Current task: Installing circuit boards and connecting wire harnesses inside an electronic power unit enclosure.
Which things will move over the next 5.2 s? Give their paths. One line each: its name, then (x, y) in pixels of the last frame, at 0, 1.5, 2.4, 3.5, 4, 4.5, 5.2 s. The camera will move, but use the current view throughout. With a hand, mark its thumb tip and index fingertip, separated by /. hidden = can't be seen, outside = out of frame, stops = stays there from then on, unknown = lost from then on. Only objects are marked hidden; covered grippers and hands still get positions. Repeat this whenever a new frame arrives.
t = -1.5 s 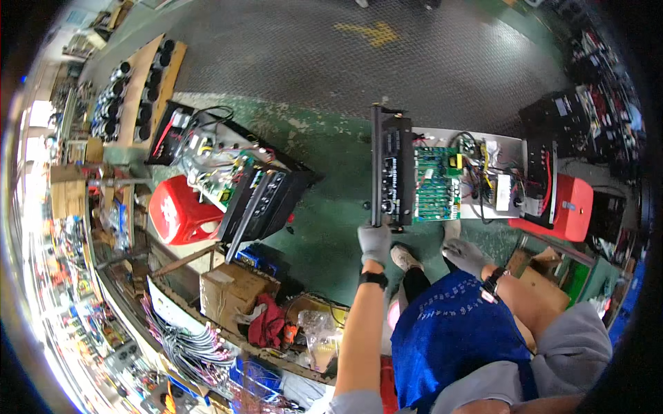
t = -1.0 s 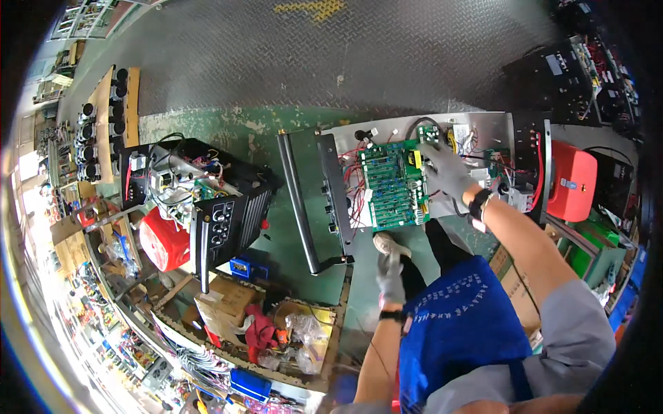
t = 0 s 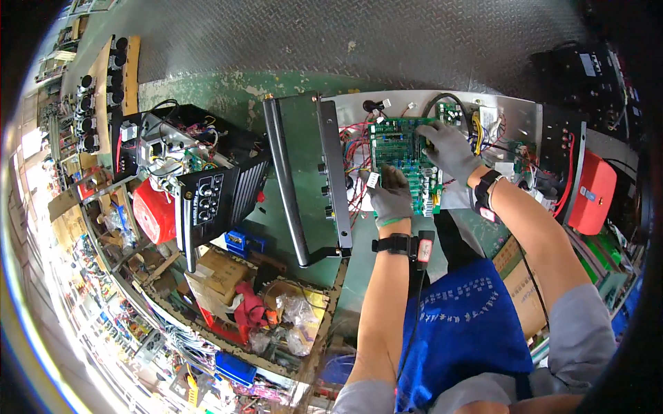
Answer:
large green circuit board: (406, 166) (407, 169) (388, 165) (385, 160) (394, 156) (402, 155) (436, 152)
red wire harness with white connectors: (360, 184) (364, 200) (361, 206) (363, 208) (367, 206) (362, 203) (361, 180)
left hand: (361, 172)/(378, 170) (393, 219)/(401, 234) (362, 211)/(369, 212) (363, 204)/(362, 200) (372, 203)/(372, 199) (373, 207)/(373, 211) (359, 167)/(367, 166)
right hand: (431, 149)/(421, 131) (429, 143)/(423, 128) (412, 141)/(404, 127) (407, 131)/(398, 114) (418, 127)/(408, 113) (428, 124)/(419, 111) (464, 123)/(457, 108)

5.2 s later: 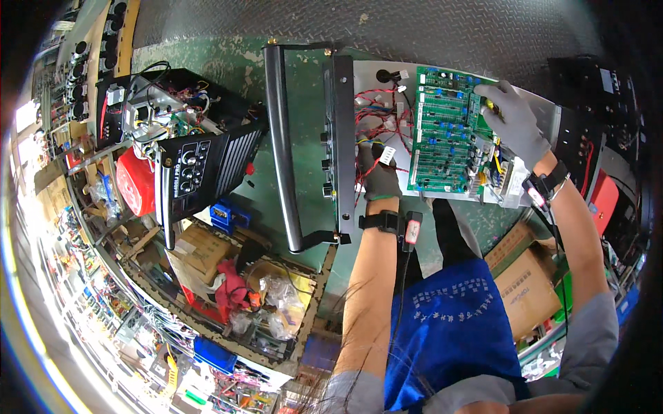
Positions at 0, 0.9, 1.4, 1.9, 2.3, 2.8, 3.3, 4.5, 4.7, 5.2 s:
large green circuit board: (454, 135) (476, 150) (488, 183) (488, 199) (488, 208) (512, 204) (528, 159) (535, 145) (545, 150) (528, 150)
open power unit chassis with black handle: (440, 137) (440, 137) (440, 137) (440, 137) (428, 146) (440, 163) (451, 159) (428, 117) stops
red wire harness with white connectors: (370, 155) (370, 138) (373, 148) (364, 155) (365, 186) stops
left hand: (363, 142)/(371, 143) (365, 121)/(372, 115) (397, 161)/(377, 142) (395, 167)/(385, 152) (343, 246)/(334, 243) (409, 269)/(404, 268) (398, 241)/(396, 225) (338, 270)/(336, 272) (371, 241)/(367, 241) (445, 198)/(442, 192)
right hand: (486, 108)/(480, 92) (518, 133)/(510, 111) (526, 161)/(522, 139) (527, 180)/(523, 158) (530, 191)/(527, 169) (559, 190)/(557, 169) (555, 138)/(551, 121) (544, 146)/(542, 132) (555, 152)/(555, 138) (529, 181)/(541, 164)

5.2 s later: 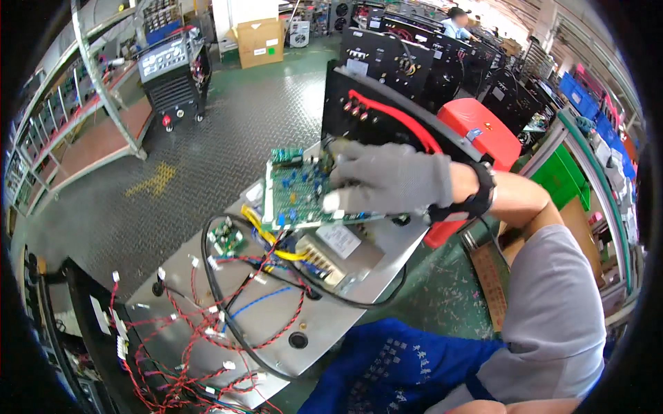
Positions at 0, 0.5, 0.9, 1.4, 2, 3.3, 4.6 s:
large green circuit board: (306, 191) (305, 187) (303, 179) (310, 183) (329, 179) stops
red wire harness with white connectors: (181, 385) (181, 385) (181, 385) (181, 385) (185, 374) (195, 395) (223, 398)
thick black power cable: (221, 300) (221, 300) (221, 300) (221, 300) (238, 316) (211, 245) (351, 388)
left hand: (376, 337)/(376, 336) (402, 336)/(399, 333) (334, 403)/(323, 402) outside (243, 336)/(219, 326) (200, 369)/(229, 379) outside/(381, 406)
right hand: (337, 208)/(345, 182) (325, 208)/(348, 192) (358, 206)/(332, 176) (362, 209)/(345, 178) (278, 313)/(252, 291) (241, 329)/(219, 305) (270, 287)/(252, 261)

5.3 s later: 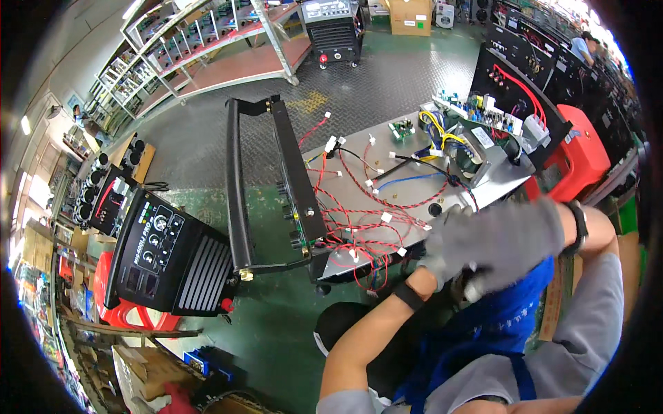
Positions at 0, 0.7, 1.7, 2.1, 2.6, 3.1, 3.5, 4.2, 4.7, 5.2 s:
red and black twisted wire: (383, 203) (383, 203) (383, 203) (403, 186) (392, 184) (392, 184) (374, 180) (373, 186) stops
blue and red wire bundle with white connectors: (456, 192) (476, 220) (493, 217) stops
left hand: (469, 246)/(476, 218) (465, 231)/(459, 194) (460, 242)/(457, 213) (442, 227)/(432, 205) (479, 290)/(480, 267) (468, 226)/(452, 212) (460, 231)/(436, 201) (453, 230)/(437, 196) (457, 232)/(443, 202) (418, 212)/(409, 196)
right hand: (467, 271)/(447, 252) (466, 198)/(467, 191) (405, 179)/(400, 167) (470, 227)/(466, 219) (388, 166)/(385, 157) (403, 168)/(407, 158) (337, 149)/(344, 149) (352, 134)/(352, 128) (381, 162)/(383, 160) (431, 283)/(435, 289)

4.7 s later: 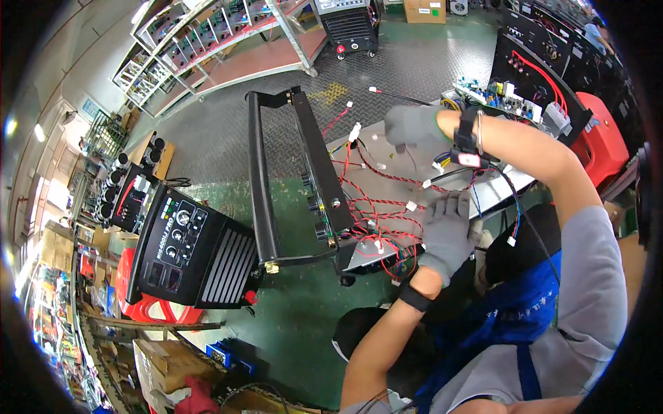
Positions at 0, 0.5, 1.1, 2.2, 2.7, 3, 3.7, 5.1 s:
red wire harness with white connectors: (381, 223) (369, 222) (373, 224) (367, 222) (386, 222) (358, 233) (348, 231) (335, 240)
red and black twisted wire: (396, 177) (396, 177) (366, 173) (396, 162) (393, 160) (386, 155) (437, 130) (437, 130)
left hand: (477, 222)/(462, 191) (437, 203)/(427, 186) (464, 234)/(454, 199) (465, 195)/(437, 164) (468, 207)/(451, 181) (463, 214)/(447, 189) (460, 236)/(457, 223) (358, 229)/(362, 221)
right hand: (398, 153)/(399, 150) (452, 276)/(456, 282) (398, 185)/(396, 174) (358, 140)/(349, 143) (425, 153)/(423, 149) (401, 148)/(397, 142) (347, 175)/(347, 180) (366, 196)/(367, 190)

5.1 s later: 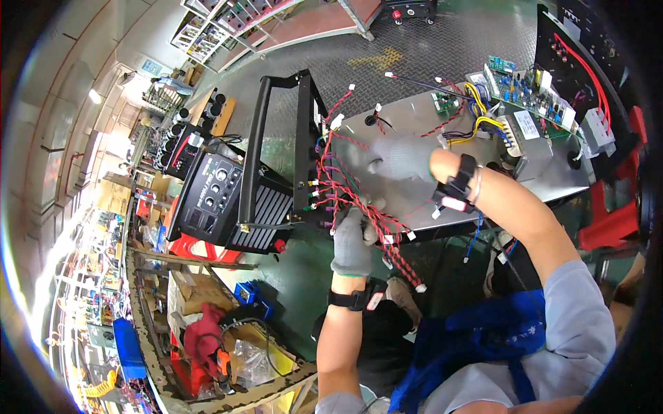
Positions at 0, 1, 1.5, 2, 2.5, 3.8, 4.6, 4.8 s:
red wire harness with white connectors: (357, 207) (362, 199) (362, 196) (360, 190) (357, 187) (386, 198) (349, 190) (337, 187)
red and black twisted wire: (437, 126) (414, 149) (404, 138) (408, 145) stops
thin red wire: (416, 209) (420, 177) (418, 158) (397, 132) (391, 119) (418, 154) (402, 177) (402, 177)
left hand: (359, 204)/(367, 197) (361, 203)/(366, 206) (405, 227)/(395, 218) (425, 172)/(406, 165) (422, 190)/(399, 175) (437, 199)/(431, 167) (427, 218)/(430, 203) (419, 212)/(416, 203)
right hand: (374, 173)/(381, 167) (394, 147)/(407, 156) (401, 121)/(414, 132) (456, 82)/(453, 78) (426, 61)/(424, 55) (390, 89)/(390, 84) (464, 138)/(467, 134) (455, 152)/(458, 150)

